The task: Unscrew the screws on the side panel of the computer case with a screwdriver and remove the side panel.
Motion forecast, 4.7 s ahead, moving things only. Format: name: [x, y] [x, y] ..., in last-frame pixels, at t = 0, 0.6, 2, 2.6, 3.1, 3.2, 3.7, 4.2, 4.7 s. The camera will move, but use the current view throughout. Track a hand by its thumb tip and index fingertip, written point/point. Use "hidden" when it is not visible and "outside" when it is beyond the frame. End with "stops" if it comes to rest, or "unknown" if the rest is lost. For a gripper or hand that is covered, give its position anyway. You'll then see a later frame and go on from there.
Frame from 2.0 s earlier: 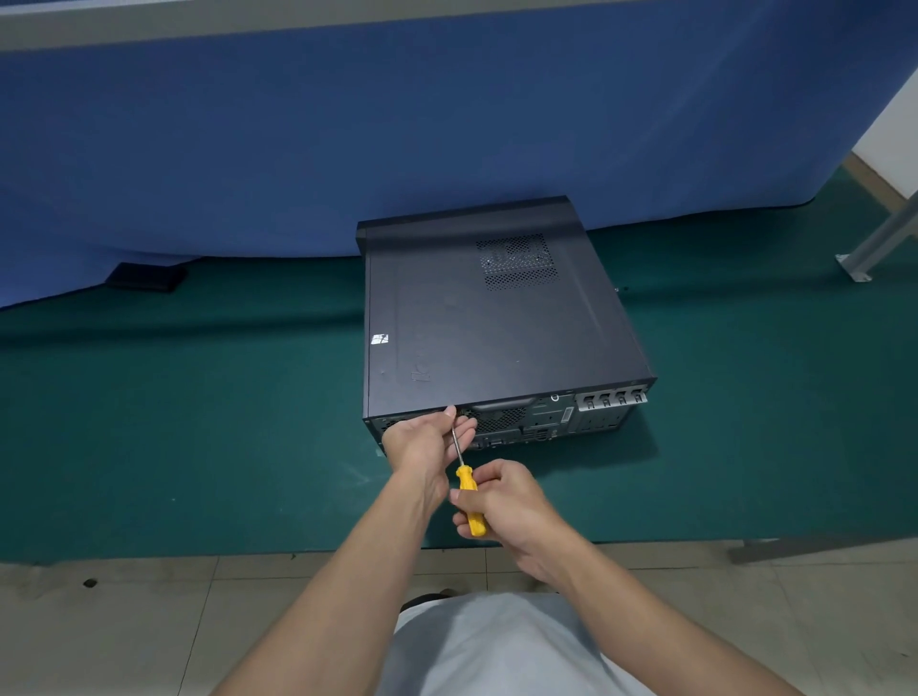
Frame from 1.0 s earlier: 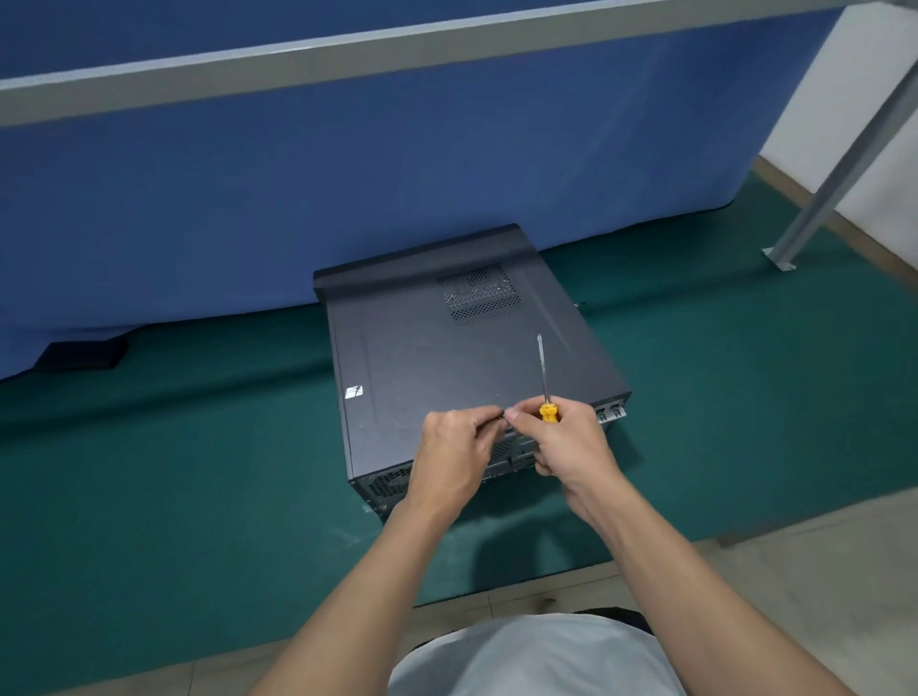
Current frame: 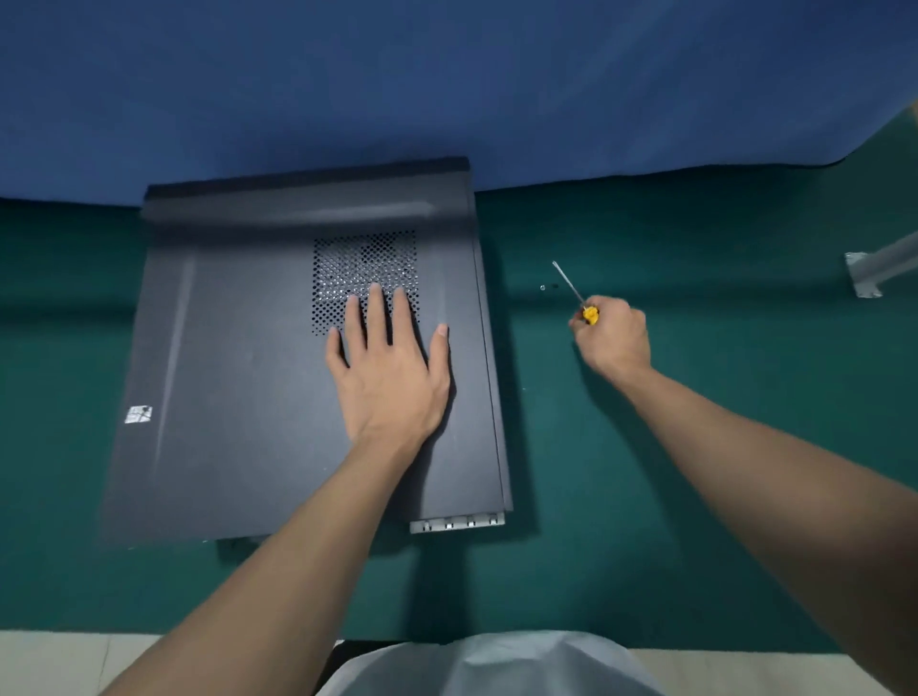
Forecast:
yellow-handled screwdriver: [588, 310] [567, 274] [555, 429] stops
dark gray computer side panel: [313, 356] [313, 356] [313, 356] [320, 360] [321, 366] [321, 368] [301, 373] [277, 348] [667, 279]
left hand: [438, 327]/[394, 290] [435, 329]/[392, 292] [234, 523]/[207, 452] [236, 524]/[204, 450] [213, 516]/[201, 456] [199, 522]/[198, 460] [208, 542]/[170, 458] [55, 516]/[88, 506] [486, 471]/[536, 414]
right hand: [581, 318]/[576, 323] [560, 286]/[570, 283] [291, 530]/[296, 541] [277, 500]/[308, 489] [272, 503]/[304, 487] [270, 507]/[310, 490] [249, 524]/[290, 512] [223, 515]/[244, 463] [723, 474]/[735, 427]

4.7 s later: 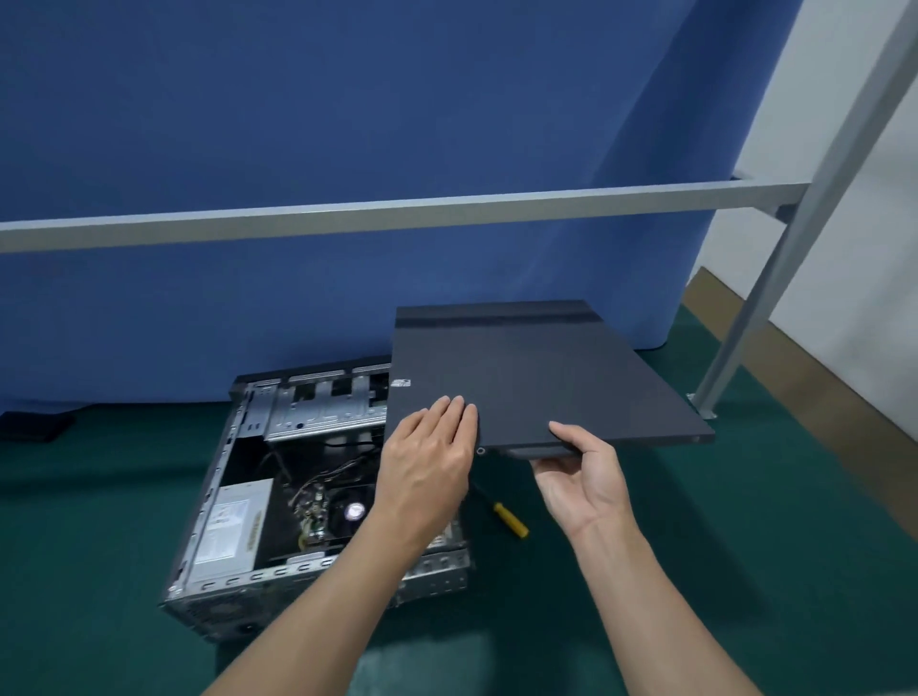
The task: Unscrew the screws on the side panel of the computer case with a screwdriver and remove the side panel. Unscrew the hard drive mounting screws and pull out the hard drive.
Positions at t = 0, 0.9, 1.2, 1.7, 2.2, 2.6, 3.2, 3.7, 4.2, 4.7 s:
yellow-handled screwdriver: [501, 511] [501, 511] [501, 511] [501, 511] [499, 504] [499, 504] [477, 404] [447, 358] [435, 364] [418, 364]
dark gray computer side panel: [524, 370] [640, 469] [632, 482] [626, 481] stops
left hand: [442, 447]/[463, 416] [609, 543]/[604, 498] [599, 573]/[597, 524] [567, 560]/[569, 559] [459, 506]/[433, 478] [456, 510]/[439, 474] [460, 473]/[424, 422] [458, 443]/[412, 406] [457, 442]/[410, 406] [446, 442]/[413, 406]
right hand: [542, 423]/[544, 405] [660, 523]/[650, 515] [652, 557]/[657, 572] [613, 546]/[610, 551] [494, 538]/[497, 519] [518, 533]/[509, 532] [487, 403]/[484, 401] [451, 347]/[449, 343] [435, 354]/[431, 351] [406, 347]/[428, 349]

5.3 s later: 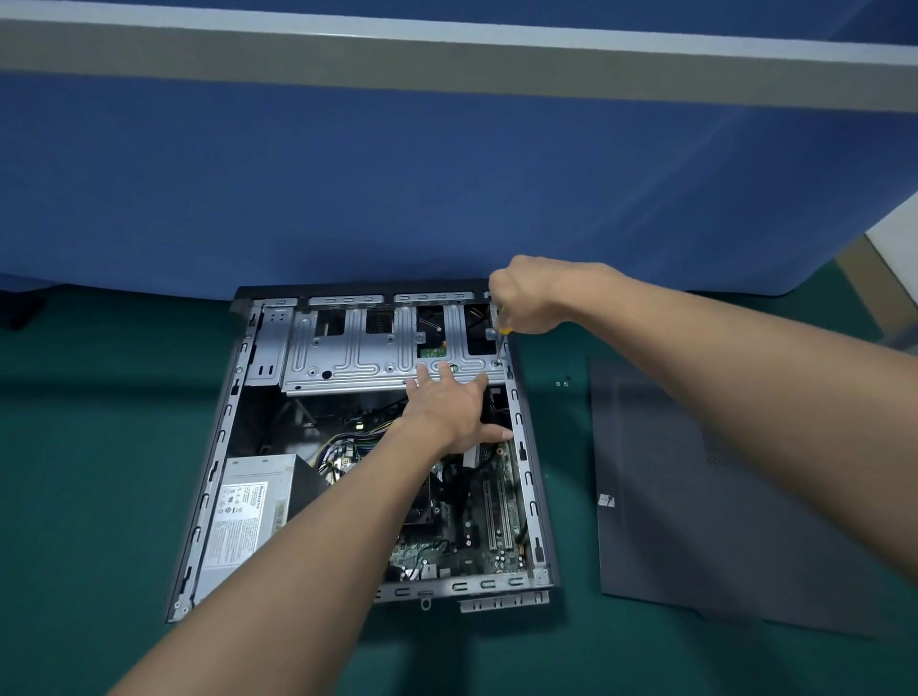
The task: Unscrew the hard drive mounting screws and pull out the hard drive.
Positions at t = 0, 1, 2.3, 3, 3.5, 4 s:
right hand: [503, 313]/[525, 310] [499, 321]/[502, 316] [502, 304]/[504, 309] [479, 289]/[525, 299] [502, 298]/[516, 304] [507, 308]/[500, 307]

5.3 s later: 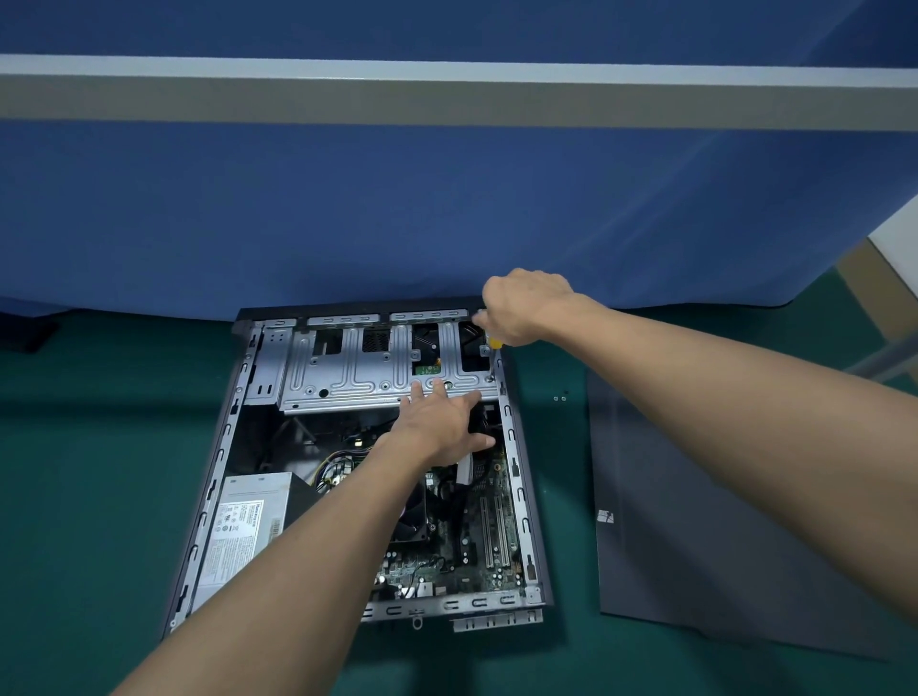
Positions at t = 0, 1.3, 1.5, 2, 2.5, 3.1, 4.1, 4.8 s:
yellow-handled screwdriver: [495, 343] [496, 344] [494, 332] [493, 343] [492, 343] [495, 339] [492, 323] [555, 302]
left hand: [491, 436]/[474, 386] [490, 437]/[474, 386] [491, 435]/[474, 386] [491, 436]/[474, 386] [490, 438]/[475, 389] [474, 385]/[463, 396] [486, 377]/[476, 364] [483, 375]/[485, 368]
right hand: [480, 308]/[507, 317] [469, 311]/[512, 324] [494, 327]/[504, 321] [460, 305]/[508, 327] [489, 315]/[499, 317] [478, 308]/[506, 317] [496, 320]/[496, 318] [547, 293]/[563, 294]

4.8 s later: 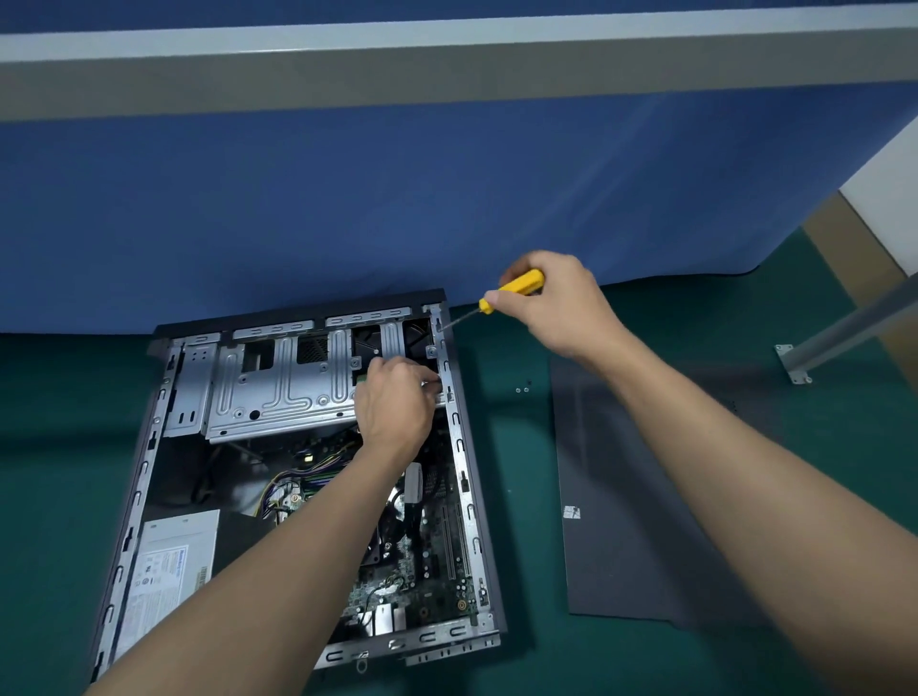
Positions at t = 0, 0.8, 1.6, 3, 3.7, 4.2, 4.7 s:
yellow-handled screwdriver: [492, 301] [514, 358] [510, 383] [351, 318] [335, 320] [335, 328] [319, 327]
small silver drive screw: [435, 382] [460, 363] hidden hidden hidden hidden hidden
left hand: [429, 380]/[432, 371] [464, 366]/[466, 363] [410, 383]/[360, 350] [331, 414]/[321, 377] stops
right hand: [481, 292]/[500, 291] [485, 358]/[484, 350] [509, 391]/[509, 393] [340, 298]/[349, 284] [326, 304]/[343, 304] [322, 305]/[343, 309] [322, 311]/[316, 315]

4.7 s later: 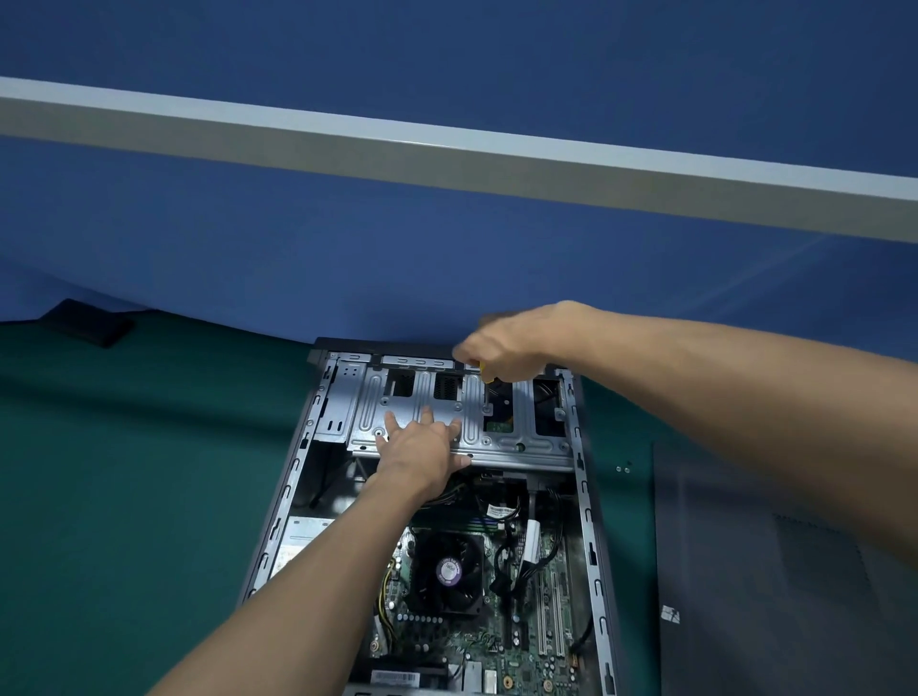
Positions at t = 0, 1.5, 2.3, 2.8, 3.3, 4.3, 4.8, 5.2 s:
right hand: [489, 359]/[493, 363] [499, 358]/[514, 360] [485, 349]/[514, 364] [490, 350]/[516, 358] [496, 350]/[515, 357] [506, 358]/[509, 362] stops

